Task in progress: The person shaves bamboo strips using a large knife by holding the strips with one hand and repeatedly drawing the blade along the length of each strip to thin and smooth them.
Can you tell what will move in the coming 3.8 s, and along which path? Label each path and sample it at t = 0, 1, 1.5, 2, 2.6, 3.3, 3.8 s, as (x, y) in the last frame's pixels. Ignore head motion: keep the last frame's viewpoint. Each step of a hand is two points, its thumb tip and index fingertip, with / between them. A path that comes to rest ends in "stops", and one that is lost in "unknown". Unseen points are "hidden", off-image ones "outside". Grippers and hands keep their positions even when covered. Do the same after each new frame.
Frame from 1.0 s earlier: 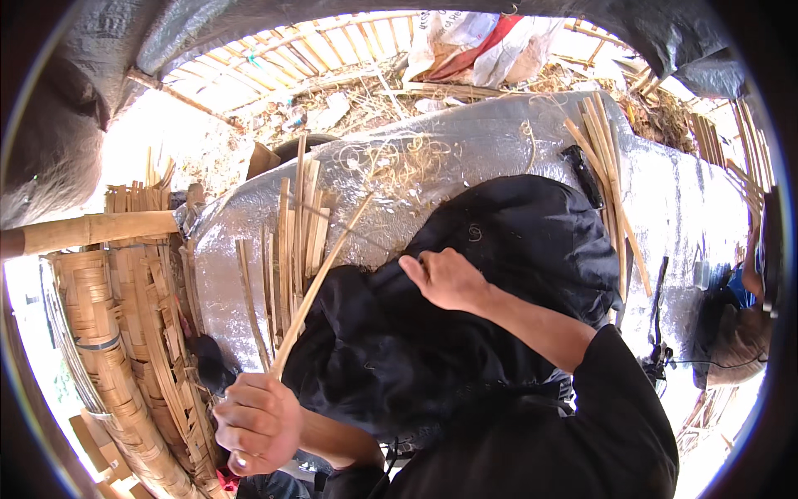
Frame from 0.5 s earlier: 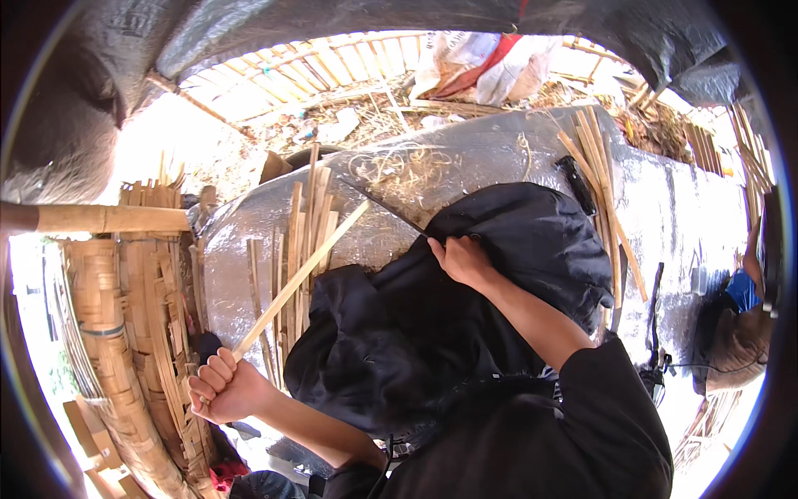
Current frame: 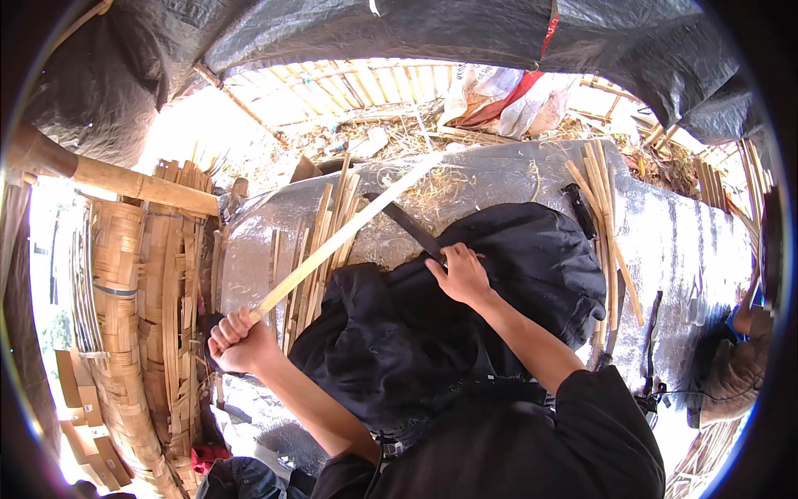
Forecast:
long pale bamboo strip: (343, 235) (410, 213) (440, 195) (465, 219) (545, 174) (518, 159) (506, 168)
left hand: (213, 334)/(229, 349) (279, 285)/(301, 296) (337, 261)/(332, 247) (331, 235)/(339, 234) (321, 175)/(306, 164) (427, 227)/(422, 222) (390, 200)/(385, 180)
right hand: (428, 261)/(443, 255) (431, 201)/(424, 208) (466, 181)/(457, 188) (464, 216)/(457, 218) (543, 170)/(531, 173) (515, 158)/(510, 167) (506, 161)/(499, 167)

